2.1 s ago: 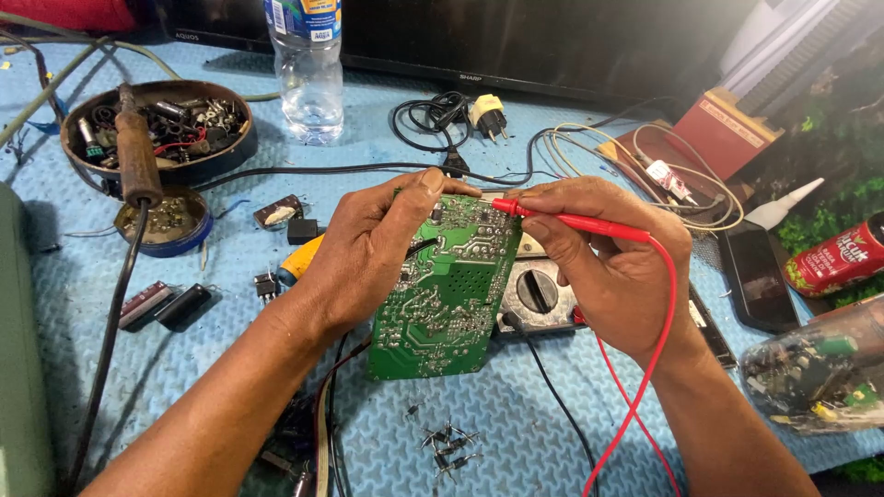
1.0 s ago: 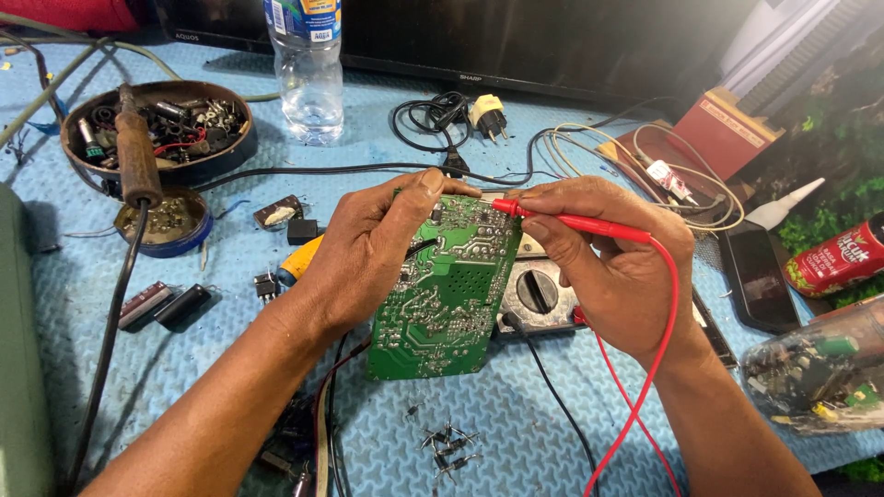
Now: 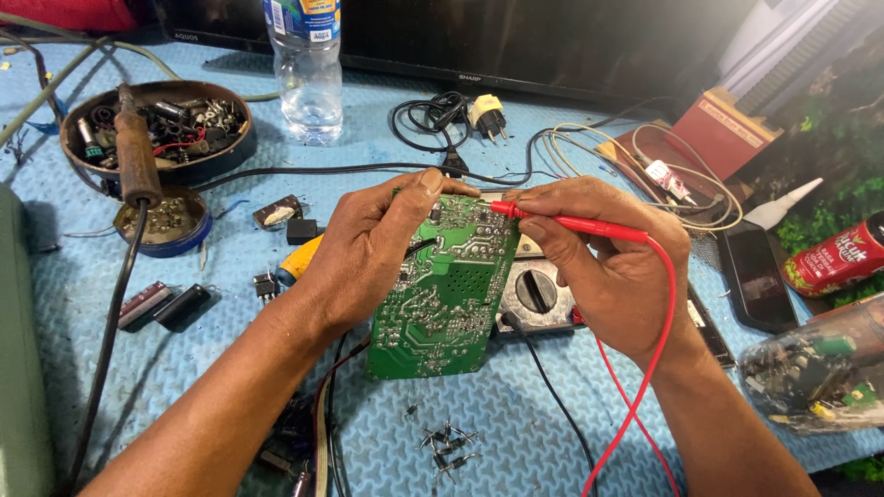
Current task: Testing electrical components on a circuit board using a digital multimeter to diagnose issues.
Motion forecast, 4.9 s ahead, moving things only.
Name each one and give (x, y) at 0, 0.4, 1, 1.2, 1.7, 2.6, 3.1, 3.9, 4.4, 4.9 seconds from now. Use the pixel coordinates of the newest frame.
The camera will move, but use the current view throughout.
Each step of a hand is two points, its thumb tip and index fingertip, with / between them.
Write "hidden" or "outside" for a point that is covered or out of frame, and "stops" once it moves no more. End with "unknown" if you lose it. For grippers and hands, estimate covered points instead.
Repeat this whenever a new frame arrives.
green circuit board: (441, 287) (441, 287) (440, 286) (440, 286) (440, 286) (440, 286) (443, 285) (434, 294) (431, 295) (420, 289)
red multimeter probe: (568, 222) (568, 222) (561, 226) (562, 226) (557, 230) (558, 229) (579, 214) (608, 168) (607, 185) (599, 201)
left hand: (436, 177)/(481, 200) (436, 178)/(482, 199) (435, 182)/(480, 199) (434, 182)/(480, 199) (434, 182)/(480, 202) (435, 182)/(479, 204) (436, 177)/(481, 200) (406, 178)/(457, 187) (410, 184)/(454, 200) (385, 177)/(437, 187)
right hand: (524, 221)/(525, 210) (525, 220)/(526, 212) (520, 234)/(516, 214) (521, 232)/(519, 213) (511, 237)/(509, 218) (511, 234)/(513, 214) (542, 213)/(534, 200) (569, 161)/(558, 132) (575, 175)/(572, 153) (568, 191)/(566, 172)

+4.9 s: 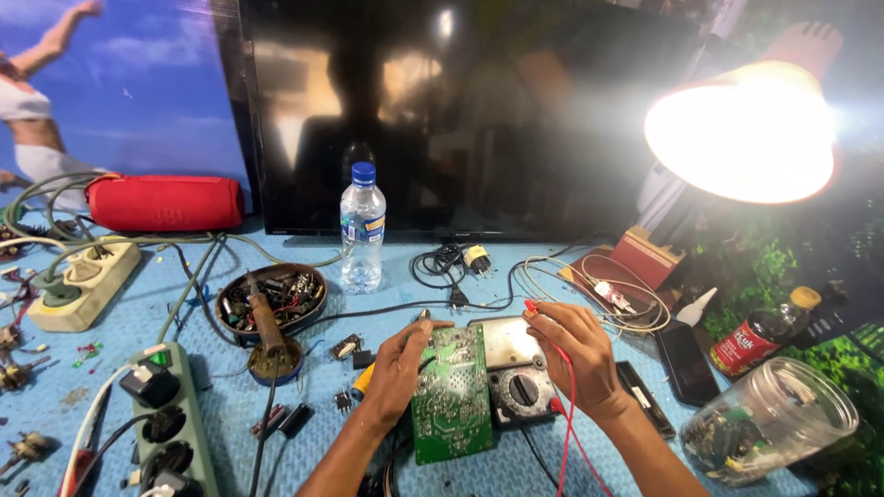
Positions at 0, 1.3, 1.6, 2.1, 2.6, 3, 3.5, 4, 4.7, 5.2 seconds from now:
red multimeter probe: (548, 333) (493, 406) (494, 408) (494, 404) (494, 405) (494, 406) (492, 406) stops
left hand: (426, 327)/(454, 326) (430, 333)/(461, 343) (431, 336)/(460, 342) (434, 338)/(463, 344) (434, 339)/(461, 345) stops
right hand: (531, 327)/(527, 318) (487, 409)/(480, 388) (486, 409)/(480, 391) (483, 407)/(482, 384) (486, 407)/(481, 386) (484, 409)/(479, 387) stops

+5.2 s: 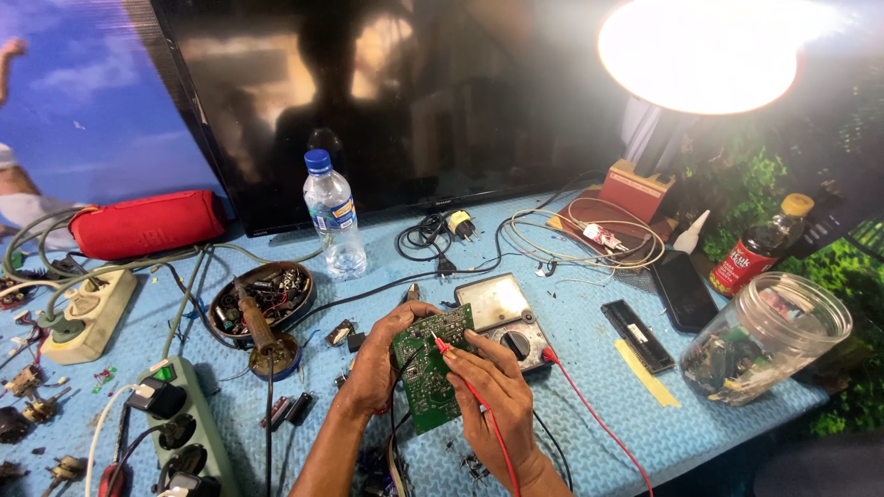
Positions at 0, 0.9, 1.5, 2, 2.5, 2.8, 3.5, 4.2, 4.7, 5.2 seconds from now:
green circuit board: (435, 367) (434, 367) (433, 359) (415, 361) (421, 365) (421, 366) (420, 368) (428, 364) stops

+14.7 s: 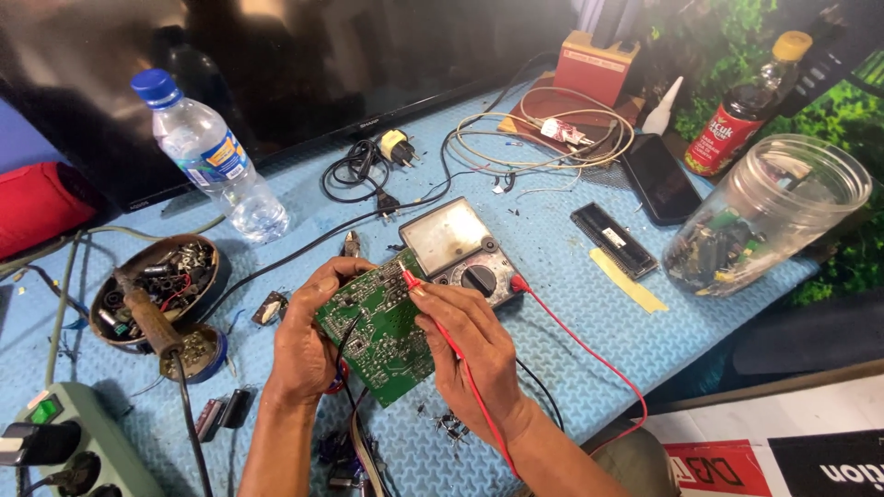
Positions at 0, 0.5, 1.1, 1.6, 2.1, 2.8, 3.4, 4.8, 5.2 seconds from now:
red multimeter probe: (435, 316) (435, 316) (435, 316) (434, 317) (434, 317) (425, 320) (435, 318) (492, 313) (428, 359)
right hand: (423, 318)/(414, 296) (424, 318)/(415, 296) (423, 318)/(413, 296) (423, 319)/(414, 298) (423, 318)/(414, 299) (416, 325)/(409, 303) (426, 323)/(420, 302) (481, 313)/(483, 284) (416, 358)/(414, 343)

